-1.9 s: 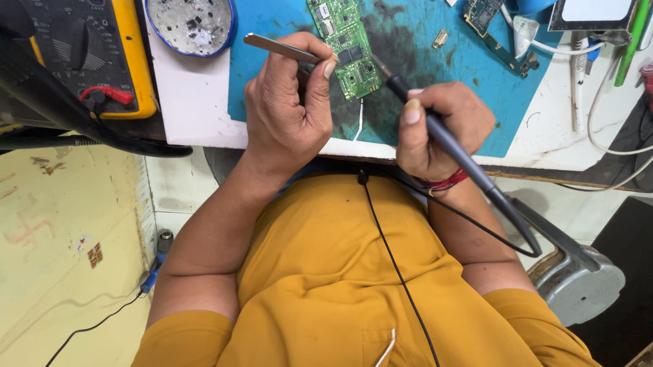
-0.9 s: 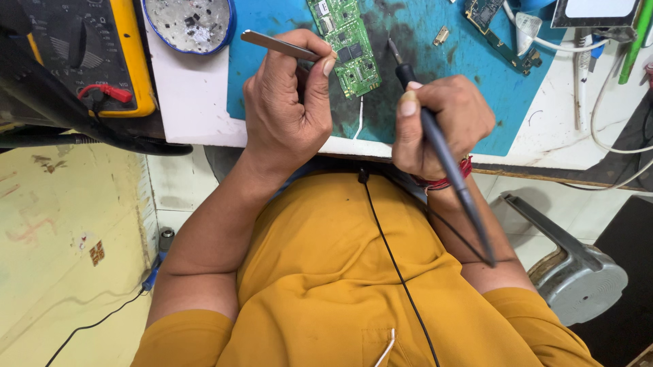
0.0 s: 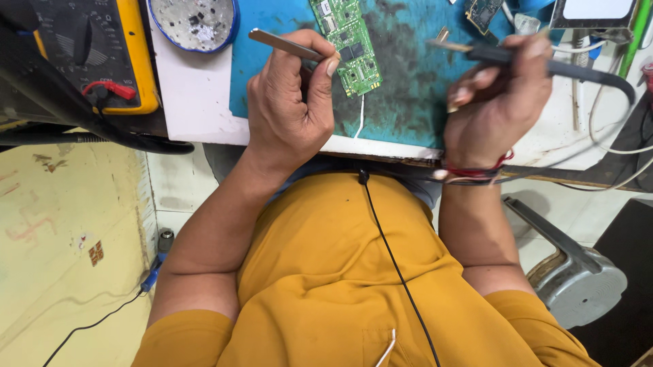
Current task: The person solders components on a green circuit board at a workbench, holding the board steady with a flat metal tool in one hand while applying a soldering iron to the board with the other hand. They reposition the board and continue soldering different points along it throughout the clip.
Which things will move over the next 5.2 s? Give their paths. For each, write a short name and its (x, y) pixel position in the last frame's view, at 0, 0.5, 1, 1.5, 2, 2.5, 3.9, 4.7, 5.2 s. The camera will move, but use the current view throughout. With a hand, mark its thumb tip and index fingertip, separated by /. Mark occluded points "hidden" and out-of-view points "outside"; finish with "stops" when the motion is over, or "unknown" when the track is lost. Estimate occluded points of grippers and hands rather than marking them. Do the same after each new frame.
soldering iron: (531, 63) (552, 55) (446, 109) (449, 140) (448, 139) (451, 141) (466, 103) (450, 131) (453, 130)
right hand: (549, 50)/(513, 51) (574, 50)/(523, 53) (415, 87)/(437, 69) (405, 105)/(415, 106) (404, 104)/(415, 108) (408, 106)/(420, 108) (429, 84)/(429, 89) (407, 102)/(415, 106) (409, 102)/(419, 107)

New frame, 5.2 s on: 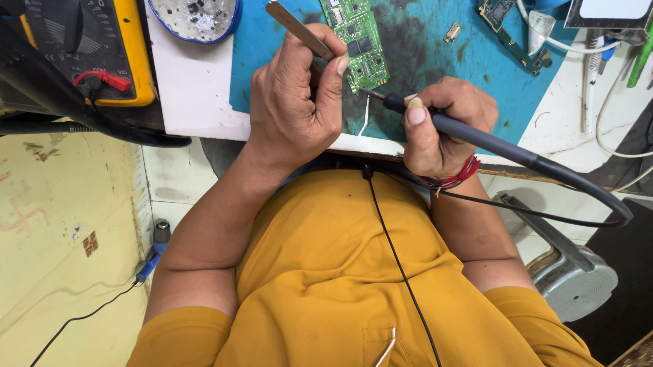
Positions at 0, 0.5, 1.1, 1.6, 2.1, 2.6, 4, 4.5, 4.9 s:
green circuit board: (353, 35) (354, 34) (353, 34) (353, 33) (354, 32) (342, 29) (321, 54) stops
metal tweezers: (306, 37) (306, 36) (304, 33) (305, 33) (306, 31) (257, 51) (322, 63) stops
soldering iron: (459, 129) (460, 126) (472, 123) (482, 105) (428, 137) (388, 98) (461, 124) stops
left hand: (343, 55)/(337, 48) (343, 55)/(333, 46) (340, 55)/(334, 47) (339, 54)/(332, 47) (339, 51)/(333, 44) (306, 53)/(294, 37) (357, 67)/(348, 65) stops
right hand: (415, 99)/(424, 105) (416, 94)/(421, 101) (432, 99)/(434, 102) (453, 69)/(459, 69) (410, 89)/(419, 89) (352, 90)/(378, 49) (426, 97)/(428, 98) stops

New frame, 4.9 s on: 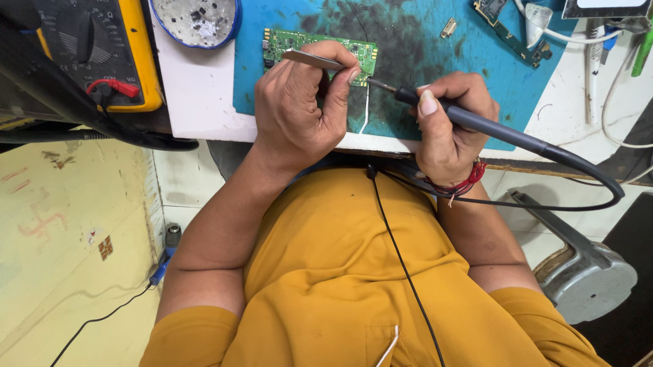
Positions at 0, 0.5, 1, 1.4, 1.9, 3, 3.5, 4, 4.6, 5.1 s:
soldering iron: (465, 117) (466, 116) (470, 113) (479, 111) (483, 95) (452, 143) (444, 147) (441, 148) (442, 148) (448, 151)
right hand: (427, 94)/(431, 94) (428, 92)/(431, 93) (432, 90)/(431, 96) (448, 85)/(447, 86) (454, 67)/(456, 63) (411, 107)/(423, 107) (405, 109)/(417, 108) stops

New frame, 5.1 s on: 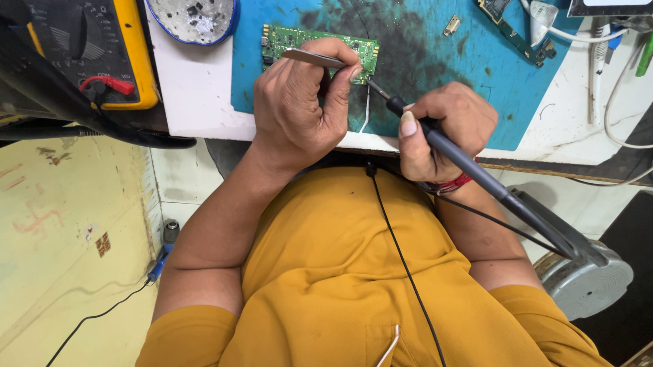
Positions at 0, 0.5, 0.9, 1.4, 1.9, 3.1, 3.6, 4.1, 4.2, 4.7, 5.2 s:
metal tweezers: (321, 60) (321, 60) (319, 61) (319, 61) (319, 61) (322, 61) (321, 60) (320, 59) (321, 59) (295, 61) (183, 53)
soldering iron: (449, 151) (447, 150) (443, 148) (443, 147) (447, 145) (447, 142) (446, 142) (448, 142) (449, 142) (458, 136) (452, 122)
left hand: (357, 63)/(347, 61) (356, 63)/(344, 63) (356, 65)/(346, 61) (357, 64)/(344, 61) (356, 64)/(345, 60) (356, 64)/(346, 63) (356, 64)/(346, 63) (356, 64)/(346, 60) (355, 64)/(347, 60) (336, 64)/(331, 58) (230, 46)/(205, 29)
right hand: (406, 113)/(419, 112) (406, 111)/(418, 113) (405, 109)/(416, 111) (405, 109)/(417, 111) (408, 109)/(421, 109) (407, 105)/(418, 107) (408, 105)/(419, 107) (409, 104)/(420, 108) (409, 106)/(420, 109) (418, 103)/(428, 104) (417, 85)/(429, 77)

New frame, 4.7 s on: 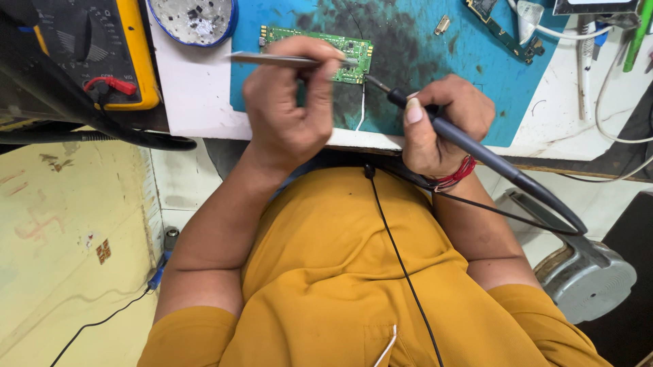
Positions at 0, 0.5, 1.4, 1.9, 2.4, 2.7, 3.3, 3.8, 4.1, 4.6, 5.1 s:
metal tweezers: (292, 61) (183, 54) (182, 38) (178, 39) (233, 42) (239, 45) (244, 49) (238, 51) (263, 55) stops
soldering iron: (452, 134) (447, 120) (390, 93) (388, 94) (392, 95) (382, 118) (369, 108) (430, 101) (431, 121) (423, 121) (422, 122)
left hand: (331, 64)/(327, 58) (229, 48)/(205, 32) (239, 37)/(224, 28) (234, 33)/(216, 24) (278, 38)/(265, 24) (281, 40)/(268, 26) (284, 43)/(271, 30) (292, 50)/(276, 37) (309, 57)/(295, 47) (312, 55)/(300, 50) (312, 58)/(299, 51)
right hand: (413, 101)/(422, 103) (411, 84)/(423, 77) (368, 84)/(375, 46) (368, 87)/(372, 45) (372, 80)/(383, 45) (363, 93)/(360, 76) (344, 97)/(346, 62) (394, 83)/(424, 49) (396, 99)/(402, 90) (381, 91)/(390, 92) (380, 93)/(388, 95)

